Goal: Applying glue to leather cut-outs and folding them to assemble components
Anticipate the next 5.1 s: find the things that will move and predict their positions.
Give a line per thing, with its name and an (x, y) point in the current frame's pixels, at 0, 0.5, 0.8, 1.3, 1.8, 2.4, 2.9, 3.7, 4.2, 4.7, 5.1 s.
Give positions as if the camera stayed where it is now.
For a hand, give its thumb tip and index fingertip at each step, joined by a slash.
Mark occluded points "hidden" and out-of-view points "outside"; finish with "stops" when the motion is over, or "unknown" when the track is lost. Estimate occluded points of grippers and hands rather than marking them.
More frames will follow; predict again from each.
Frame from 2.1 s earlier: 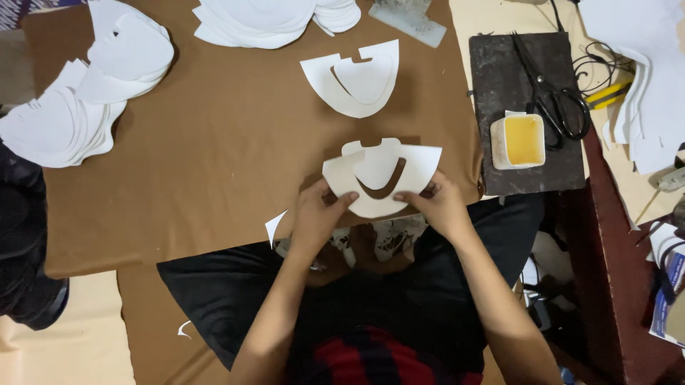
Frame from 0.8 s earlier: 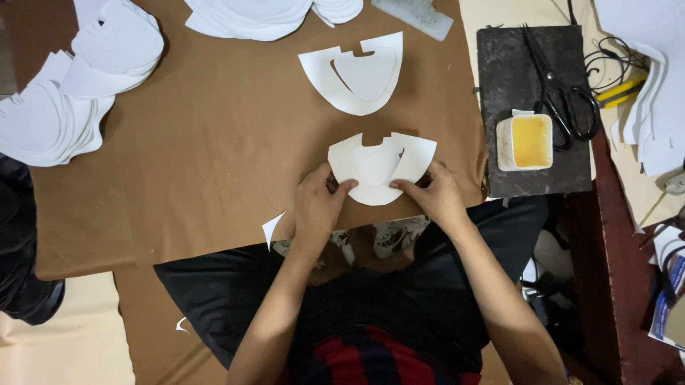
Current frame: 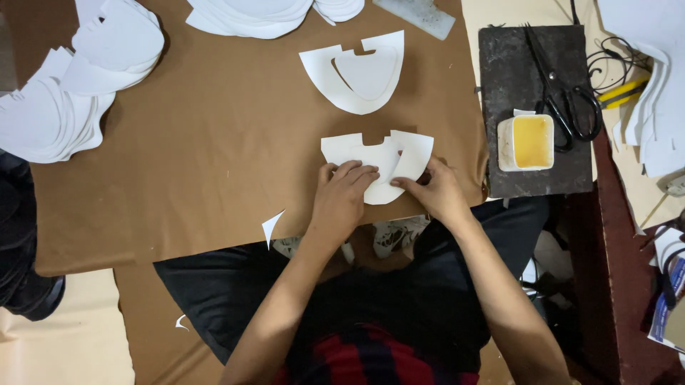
white U-shaped leather cut-out: (382, 194) (387, 194) (348, 179) (394, 180) (401, 170) (405, 167) (405, 167) (292, 188) (316, 165) (358, 155) (352, 157)
small white notched leather insert: (376, 159) (376, 159) (376, 159) (376, 159) (376, 159) (376, 159) (376, 159) (318, 183) (340, 184) (363, 183) (358, 182)
left hand: (363, 184)/(378, 177) (367, 200)/(380, 189) (375, 212)/(382, 192) (393, 208)/(386, 183) (397, 194)/(392, 183) (403, 185)/(397, 168) (402, 187)/(398, 166) (336, 212)/(333, 194) (328, 217)/(342, 203) (367, 210)/(367, 184) (367, 210)/(369, 185)
right hand: (392, 179)/(410, 165) (393, 182)/(411, 166) (407, 181)/(404, 172) (400, 170)/(407, 152) (408, 150)/(412, 140) (400, 146)/(402, 131) (389, 140)/(406, 127) (352, 232)/(361, 223) (346, 162)/(346, 138) (396, 178)/(410, 157) (377, 169)/(393, 143)

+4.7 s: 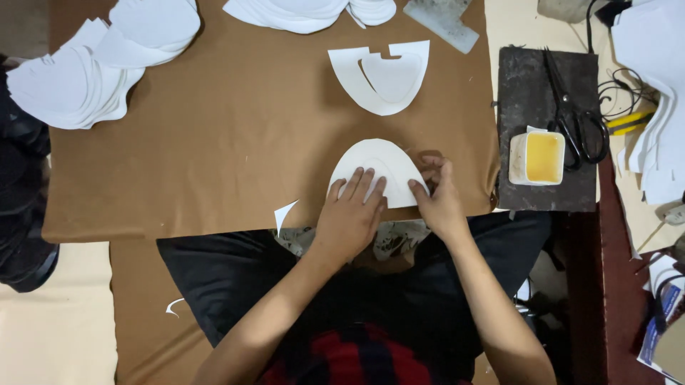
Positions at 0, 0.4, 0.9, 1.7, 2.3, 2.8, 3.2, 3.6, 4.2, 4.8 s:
left hand: (381, 205)/(385, 180) (381, 206)/(386, 181) (364, 192)/(377, 175) (370, 188)/(391, 177) (382, 193)/(384, 171) (382, 194)/(391, 174) (375, 197)/(396, 188) (382, 197)/(394, 189) (372, 170)/(372, 176) (357, 173)/(346, 164)
right hand: (411, 179)/(426, 159) (395, 167)/(412, 144) (405, 172)/(417, 162) (409, 188)/(416, 185) (415, 187)/(410, 178) (424, 198)/(413, 192) (412, 206)/(407, 193) (408, 206)/(403, 196) (389, 230)/(388, 200) (393, 178)/(418, 142)

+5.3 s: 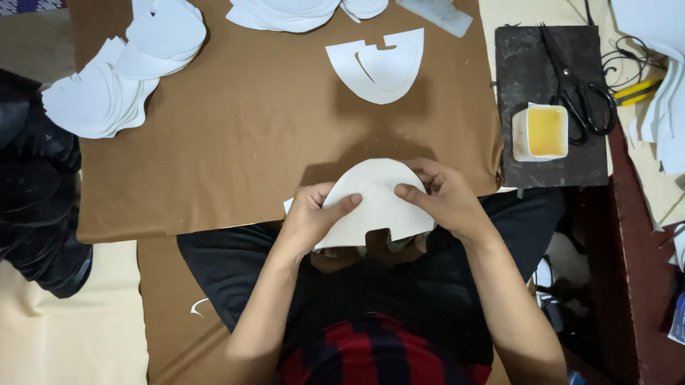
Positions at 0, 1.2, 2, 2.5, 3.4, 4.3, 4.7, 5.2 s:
white U-shaped leather cut-out: (378, 171) (386, 201) (387, 204) (398, 220) (398, 240) (393, 220) (385, 194) (379, 132)
small white notched leather insert: (378, 205) (384, 233) (386, 238) (395, 255) (396, 274) (392, 253) (384, 228) (379, 159)
left hand: (364, 201)/(357, 205) (371, 229)/(355, 242) (360, 258)/(350, 254) (373, 260)/(365, 266) (388, 250)/(382, 245) (374, 237)/(364, 240) (368, 223)/(360, 231) (361, 171)/(319, 139)
right hand: (391, 191)/(392, 166) (392, 249)/(408, 240) (396, 271)/(411, 250) (405, 250)/(410, 234) (397, 249)/(397, 215) (393, 235)/(402, 227) (392, 235)/(410, 239) (417, 162)/(435, 141)

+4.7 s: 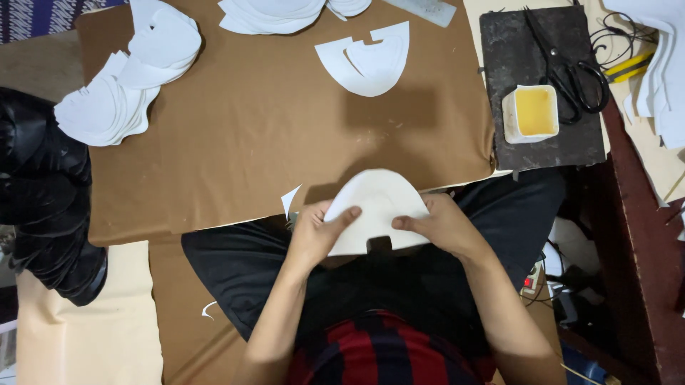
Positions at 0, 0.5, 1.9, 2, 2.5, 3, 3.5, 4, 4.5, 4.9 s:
white U-shaped leather cut-out: (377, 182) (368, 122) (361, 121) (362, 122) (386, 157) (327, 88) outside stops
small white notched leather insert: (378, 215) (371, 149) (364, 148) (368, 149) (359, 151) (336, 64) outside stops
white U-shaped leather cut-out: (368, 89) (368, 89) (368, 89) (368, 89) (368, 89) (368, 89) (368, 89) (367, 86) (382, 71) (364, 92)
small white notched leather insert: (369, 62) (369, 62) (369, 62) (369, 62) (369, 62) (369, 62) (369, 62) (369, 62) (367, 55) (345, 20)
left hand: (361, 211)/(355, 219) (353, 160)/(311, 132) (349, 143)/(328, 114) (346, 147)/(329, 124) (332, 124)/(326, 110) (296, 120)/(300, 141) (295, 112)/(314, 135) (351, 96)/(341, 80) (375, 84)/(373, 64) (326, 25)/(324, 33)
right hand: (386, 222)/(404, 225) (409, 151)/(425, 129) (371, 151)/(370, 119) (382, 131)/(386, 109) (373, 135)/(375, 119) (334, 84)/(345, 67) (347, 65)/(352, 48) (390, 52)/(421, 35) (400, 67)/(413, 72) (385, 81)/(405, 73)

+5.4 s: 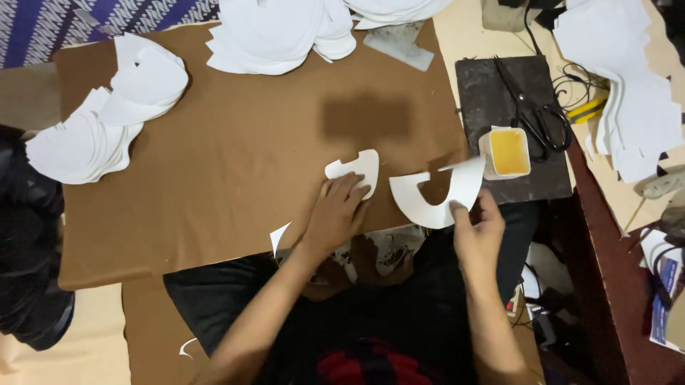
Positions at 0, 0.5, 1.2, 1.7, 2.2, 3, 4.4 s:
white U-shaped leather cut-out: (435, 216) (420, 198) (404, 194) (410, 193) (390, 190) (362, 216) (359, 207)
small white notched leather insert: (356, 171) (355, 180) (355, 191) (364, 192) (353, 189) (355, 183) (355, 183)
left hand: (370, 204)/(370, 188) (373, 210)/(391, 193) (362, 204)/(370, 165) (362, 178)/(361, 162) (351, 186)/(352, 173) (348, 208)/(339, 200) (342, 208)/(324, 209)
right hand: (454, 203)/(458, 193) (391, 230)/(390, 215) (425, 172)/(449, 139) (433, 171)/(460, 144) (408, 164)/(436, 130) (377, 204)/(390, 183) (374, 200)/(391, 184)

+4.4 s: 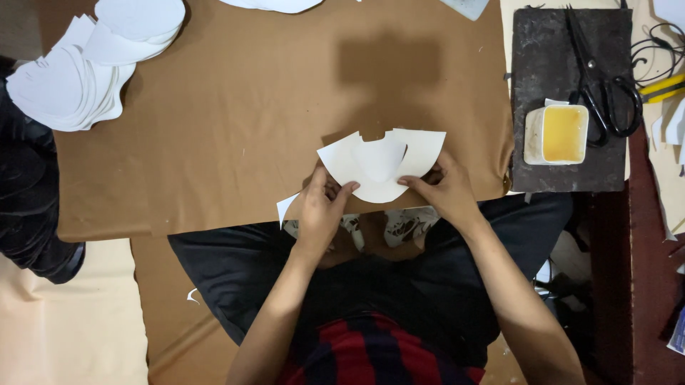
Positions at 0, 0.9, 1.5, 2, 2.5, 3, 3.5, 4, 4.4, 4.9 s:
white U-shaped leather cut-out: (379, 192) (378, 192) (367, 184) (360, 185) (359, 182) (355, 179) (354, 180) (356, 181) (334, 166) (353, 139)
small white notched leather insert: (377, 160) (377, 160) (377, 160) (377, 160) (377, 160) (377, 160) (377, 160) (377, 160) (361, 154) (365, 172)
left hand: (357, 185)/(337, 184) (356, 183)/(307, 143) (423, 235)/(395, 192) (408, 212)/(393, 183) (409, 198)/(396, 174) (418, 193)/(397, 172) (414, 179)/(401, 159) (416, 188)/(405, 160) (368, 196)/(374, 174) (341, 201)/(365, 185)
right hand: (395, 179)/(415, 161) (394, 178)/(416, 161) (403, 178)/(411, 168) (412, 169)/(418, 161) (411, 165)/(412, 147) (415, 146)/(416, 132) (403, 139)/(401, 122) (389, 135)/(403, 111) (398, 150)/(401, 137) (386, 155)/(399, 122)

